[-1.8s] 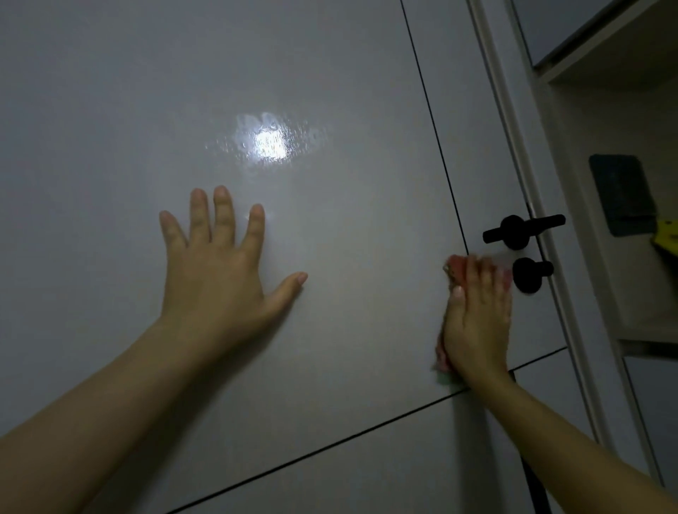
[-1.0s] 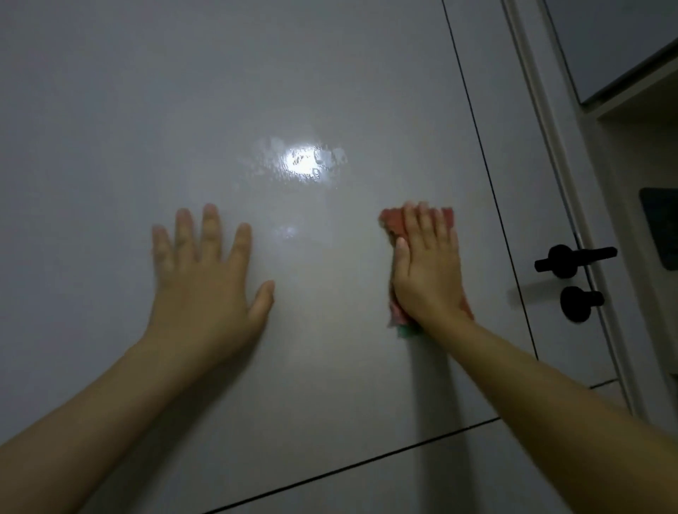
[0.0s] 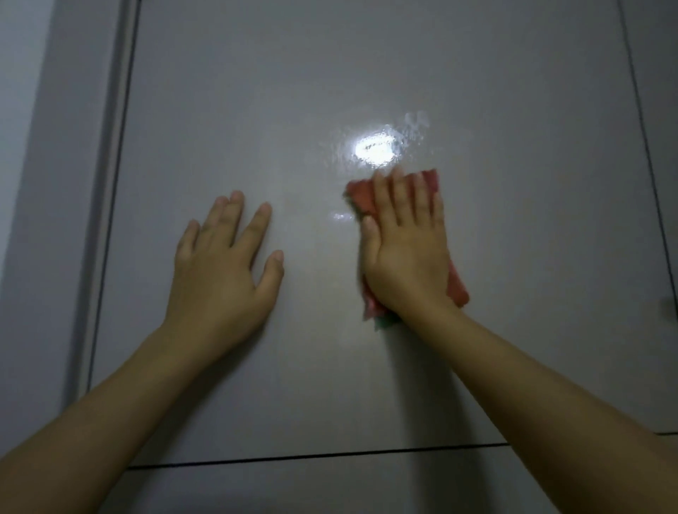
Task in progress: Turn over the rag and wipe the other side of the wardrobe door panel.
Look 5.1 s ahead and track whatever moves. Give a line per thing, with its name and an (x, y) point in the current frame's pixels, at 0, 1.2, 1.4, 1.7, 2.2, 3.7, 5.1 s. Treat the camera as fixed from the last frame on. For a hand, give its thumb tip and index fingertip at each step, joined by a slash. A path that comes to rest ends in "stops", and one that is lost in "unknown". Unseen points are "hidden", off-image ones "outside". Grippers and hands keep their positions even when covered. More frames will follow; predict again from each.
red and green rag: (407, 244) (239, 283) (279, 247) (200, 291) (236, 366) (432, 307) (568, 354)
left hand: (274, 252)/(259, 201) (100, 297)/(71, 237) (101, 299)/(67, 241) (102, 302)/(65, 240) (85, 352)/(40, 290) (230, 312)/(201, 256) (398, 268)/(368, 217)
right hand: (368, 224)/(380, 179) (181, 279)/(168, 231) (234, 247)/(218, 202) (134, 291)/(120, 240) (181, 374)/(162, 322) (397, 291)/(396, 242) (520, 340)/(517, 294)

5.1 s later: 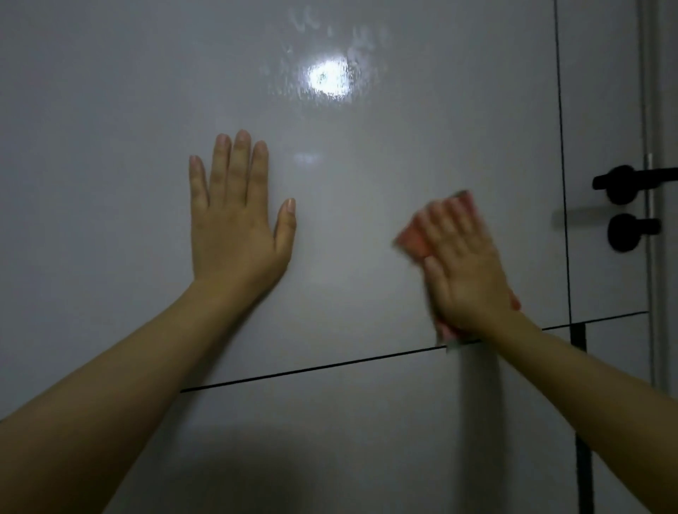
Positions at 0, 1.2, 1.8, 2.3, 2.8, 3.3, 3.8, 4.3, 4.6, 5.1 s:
red and green rag: (458, 268) (522, 296) (578, 319) (572, 366) (612, 371) (622, 383) (562, 372) (518, 376) (484, 410) (445, 379)
left hand: (287, 197)/(252, 141) (440, 225)/(417, 164) (504, 265)/(499, 209) (506, 265)/(503, 209) (511, 271)/(505, 208) (510, 272)/(505, 209) (440, 316)/(429, 257) (431, 329)/(424, 261) (429, 331)/(430, 267) (315, 349)/(308, 291)
right hand: (418, 260)/(417, 216) (516, 263)/(538, 230) (578, 291)/(608, 267) (555, 344)/(568, 306) (611, 342)/(634, 320) (628, 355)/(644, 335) (553, 344)/(583, 322) (502, 351)/(533, 324) (447, 397)/(445, 351) (416, 359)/(426, 313)

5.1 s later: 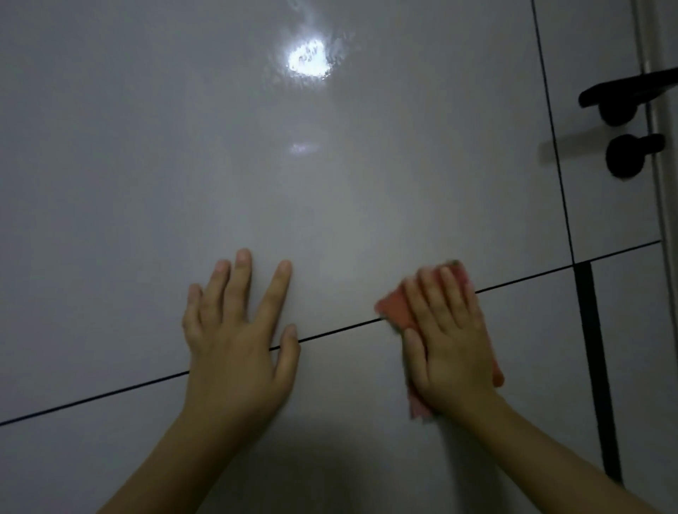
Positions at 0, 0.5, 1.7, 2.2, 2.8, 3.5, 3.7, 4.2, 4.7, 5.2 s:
red and green rag: (440, 337) (389, 371) (149, 503) outside outside (234, 505) (260, 497) (367, 480) (437, 446) (447, 454)
left hand: (292, 321)/(281, 263) (160, 391)/(133, 338) outside outside outside outside outside outside outside outside
right hand: (407, 321)/(412, 272) (363, 345)/(389, 297) outside/(84, 494) outside/(37, 512) outside (193, 512)/(166, 464) (213, 512)/(181, 467) (327, 484)/(304, 441) (396, 448)/(378, 406) (413, 453)/(396, 410)

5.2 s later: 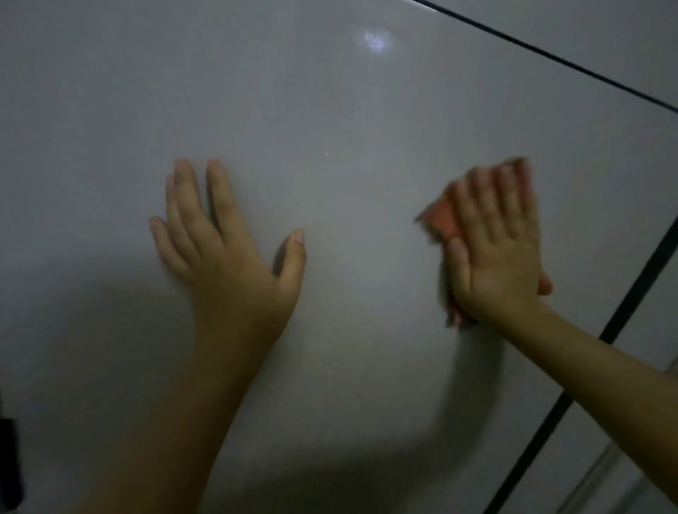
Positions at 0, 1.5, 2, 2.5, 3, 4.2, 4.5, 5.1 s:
red and green rag: (486, 242) (559, 240) (536, 231) (622, 264) (598, 260) (566, 395) (541, 437) (552, 446)
left hand: (291, 226)/(206, 169) (457, 245)/(440, 185) (457, 248)/(439, 189) (606, 284)/(618, 231) (640, 275)/(645, 217) (577, 439)/(636, 446) (553, 478)/(606, 484) (562, 484)/(621, 487)
right hand: (445, 233)/(456, 179) (524, 219)/(555, 169) (507, 218)/(516, 166) (630, 260)/outside outside (674, 399)/outside (672, 398)/outside (639, 476)/(652, 434)

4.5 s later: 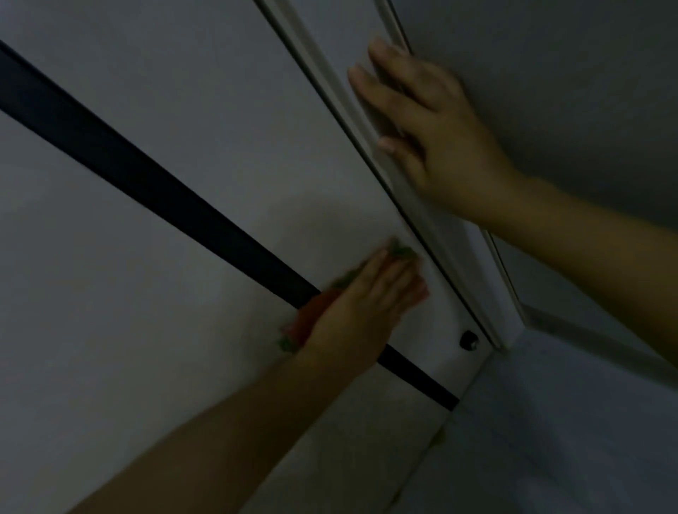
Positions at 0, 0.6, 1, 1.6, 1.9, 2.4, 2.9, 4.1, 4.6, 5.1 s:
red and green rag: (355, 299) (368, 297) (408, 331) (385, 357) (404, 358) (222, 380) (164, 370) (249, 363) (191, 276) (218, 356)
left hand: (399, 317)/(435, 271) (412, 309)/(443, 263) (449, 347)/(478, 306) (418, 372)/(444, 332) (439, 377)/(464, 336) (279, 356)/(281, 310) (236, 363)/(229, 306) (296, 355)/(305, 302) (259, 267)/(237, 194) (279, 343)/(270, 275)
right hand: (380, 129)/(365, 65) (456, 221)/(424, 172) (503, 298)/(484, 256) (481, 324)/(477, 283) (468, 327)/(473, 282) (428, 353)/(437, 311) (384, 370)/(388, 318) (367, 377)/(377, 323) (372, 372)/(375, 323) (385, 371)/(382, 323)

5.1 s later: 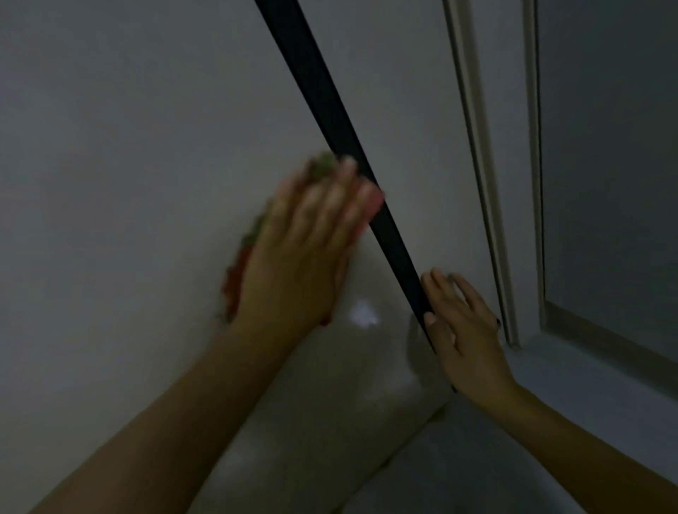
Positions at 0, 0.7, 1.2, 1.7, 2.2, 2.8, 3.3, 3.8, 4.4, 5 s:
red and green rag: (300, 242) (392, 354) (359, 399) (320, 404) (283, 414) (230, 383) (249, 371) (245, 356) (132, 409) (101, 455)
left hand: (358, 242)/(366, 178) (422, 374)/(445, 336) (390, 416)/(426, 387) (327, 414)/(359, 379) (312, 414)/(343, 382) (262, 369)/(268, 333) (279, 362)/(295, 324) (275, 339)/(289, 306) (175, 378)/(141, 338) (127, 424)/(99, 380)
right hand: (427, 311)/(431, 269) (445, 318)/(443, 274) (430, 323)/(436, 281) (423, 320)/(435, 280) (364, 393)/(342, 342) (344, 408)/(338, 347) (336, 337)/(324, 281) (343, 319)/(322, 273) (203, 338)/(155, 292) (94, 388)/(35, 330)

